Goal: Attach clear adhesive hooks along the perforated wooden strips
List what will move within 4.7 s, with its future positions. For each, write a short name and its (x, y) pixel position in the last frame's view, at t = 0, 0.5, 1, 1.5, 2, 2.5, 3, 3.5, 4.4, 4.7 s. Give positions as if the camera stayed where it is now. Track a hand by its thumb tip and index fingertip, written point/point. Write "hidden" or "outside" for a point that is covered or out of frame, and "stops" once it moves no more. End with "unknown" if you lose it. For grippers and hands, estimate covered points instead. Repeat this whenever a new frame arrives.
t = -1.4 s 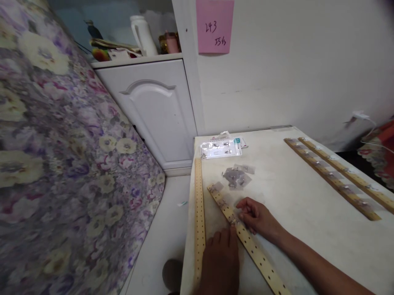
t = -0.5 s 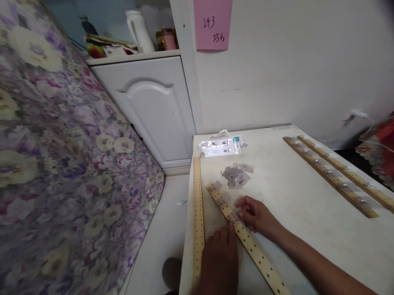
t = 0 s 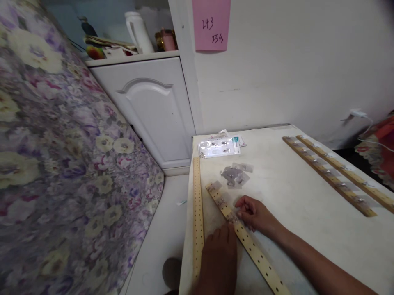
perforated wooden strip: (242, 233) (242, 233) (246, 238) (243, 237) (236, 228) stops
clear adhesive hook: (233, 214) (233, 215) (234, 217) (233, 215) (226, 203) stops
clear adhesive hook: hidden hidden hidden hidden hidden hidden (231, 182) (243, 184) (232, 207) (232, 213)
left hand: (223, 243)/(232, 224) (223, 245)/(231, 224) (220, 245)/(228, 240) (218, 235)/(222, 233) (217, 232)/(222, 230) (219, 231)/(225, 229) (219, 231)/(226, 226) (220, 226)/(224, 226) (221, 206)/(231, 213) (232, 216)/(232, 219)
right hand: (238, 214)/(238, 209) (242, 211)/(241, 204) (265, 279)/(262, 258) (265, 271)/(263, 265) (249, 248)/(249, 243) (251, 221)/(250, 220) (235, 185)/(235, 187) (246, 182)/(249, 186) (250, 213)/(242, 214) (246, 217)/(240, 218)

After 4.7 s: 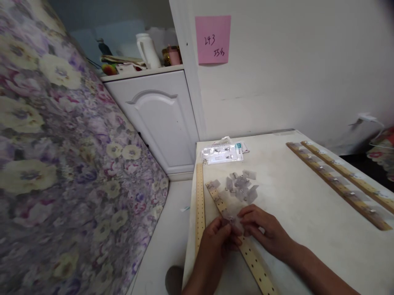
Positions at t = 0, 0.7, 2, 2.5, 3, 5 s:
clear adhesive hook: (235, 221) (239, 237) (241, 232) stops
left hand: (234, 225)/(234, 228) (230, 244)/(232, 240) (233, 268)/(240, 243) (233, 268)/(240, 243) (233, 268)/(241, 244) (234, 264)/(241, 243)
right hand: (248, 226)/(242, 227) (246, 238)/(243, 230) (247, 232)/(240, 224) stops

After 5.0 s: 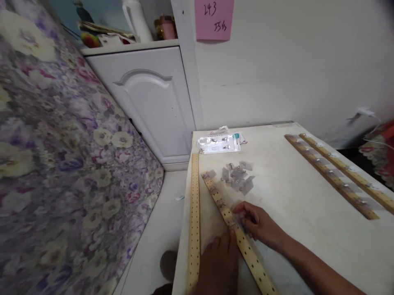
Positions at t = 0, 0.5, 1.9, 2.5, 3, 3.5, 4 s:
clear adhesive hook: hidden hidden (248, 188) (245, 231) (248, 245) stops
left hand: (226, 252)/(234, 232) (223, 252)/(233, 232) (226, 254)/(235, 236) (232, 226)/(242, 228) (247, 250)/(242, 242) (237, 270)/(238, 280) (232, 261)/(235, 270)
right hand: (240, 221)/(236, 216) (239, 223)/(236, 218) (251, 191)/(254, 191) (266, 241)/(260, 245) (260, 252)/(257, 241) (254, 239)/(249, 233) (252, 240)/(248, 234)

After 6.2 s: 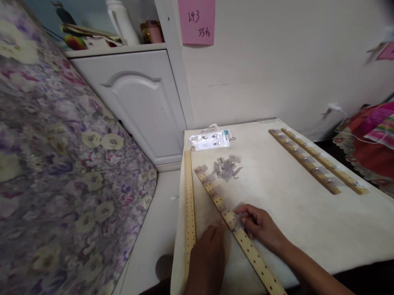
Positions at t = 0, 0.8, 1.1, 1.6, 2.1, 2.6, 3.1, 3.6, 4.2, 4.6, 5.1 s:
perforated wooden strip: (231, 220) (231, 220) (231, 220) (231, 220) (233, 226) (231, 218) (226, 212) (223, 209) stops
clear adhesive hook: (217, 191) (217, 191) (217, 191) (217, 191) (216, 191) (217, 187) (212, 181) stops
clear adhesive hook: (226, 206) (226, 206) (226, 206) (226, 206) (225, 205) (225, 200) (220, 193) stops
clear adhesive hook: (237, 221) (237, 221) (238, 221) (236, 220) (235, 221) (236, 216) (228, 206) stops
clear adhesive hook: hidden hidden hidden hidden hidden hidden hidden hidden (232, 174) (237, 172) (225, 203)
left hand: (217, 242)/(226, 223) (228, 236)/(232, 229) (227, 236)/(232, 228) (220, 242)/(232, 225) (212, 233)/(221, 224) (213, 231)/(221, 224) (213, 232)/(221, 225) (208, 217)/(215, 212) (213, 202)/(219, 201) (215, 201)/(219, 200) (218, 199)/(221, 201)
right hand: (240, 219)/(237, 216) (241, 219)/(236, 215) (241, 219)/(237, 216) (245, 217)/(242, 210) (249, 267)/(252, 245) (250, 247)/(250, 241) (236, 233)/(239, 227) (250, 186)/(248, 189) (237, 173)/(235, 176) (245, 171)/(244, 176) (237, 201)/(228, 202)

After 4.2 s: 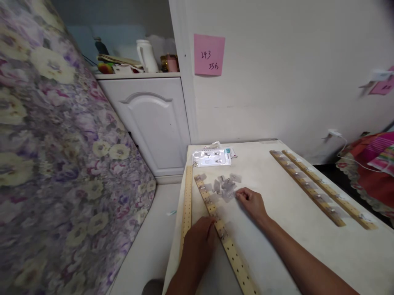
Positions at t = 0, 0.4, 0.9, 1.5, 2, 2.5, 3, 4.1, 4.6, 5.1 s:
clear adhesive hook: (233, 195) (239, 193) (224, 227) (229, 230) (233, 241) (239, 249) (241, 246) (240, 254) stops
left hand: (212, 225)/(219, 224) (215, 223)/(219, 223) (218, 223)/(220, 224) (221, 233)/(225, 228) (226, 246)/(236, 247) (226, 256)/(240, 260) (239, 262)/(231, 236) (231, 280)/(235, 286) outside/(239, 272) outside/(240, 270)
right hand: (238, 194)/(236, 197) (246, 194)/(245, 199) (237, 227)/(228, 227) (234, 230)/(235, 227) (236, 238)/(236, 238) (240, 239)/(238, 231) (248, 239)/(247, 235) (249, 255)/(241, 243) stops

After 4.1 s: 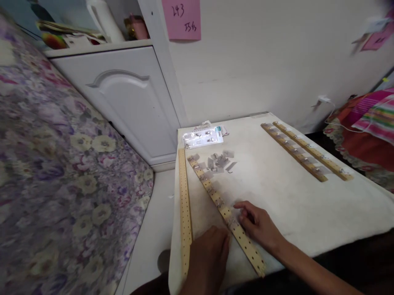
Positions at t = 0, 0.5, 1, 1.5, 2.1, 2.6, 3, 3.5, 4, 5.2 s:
clear adhesive hook: hidden hidden hidden hidden hidden hidden hidden hidden (240, 166) (258, 189)
left hand: (226, 238)/(230, 242) (227, 250)/(234, 231) (227, 252)/(235, 229) (226, 252)/(235, 229) (225, 252)/(234, 229) (227, 248)/(234, 229) (226, 246)/(234, 229) (226, 251)/(234, 230) (227, 242)/(228, 247) (219, 230)/(222, 236)
right hand: (241, 216)/(235, 208) (242, 217)/(236, 210) (241, 216)/(235, 209) (241, 217)/(235, 208) (242, 217)/(236, 211) (240, 217)/(236, 211) (240, 217)/(237, 213) (240, 215)/(236, 207) (243, 170)/(240, 165) (268, 188)/(267, 190)

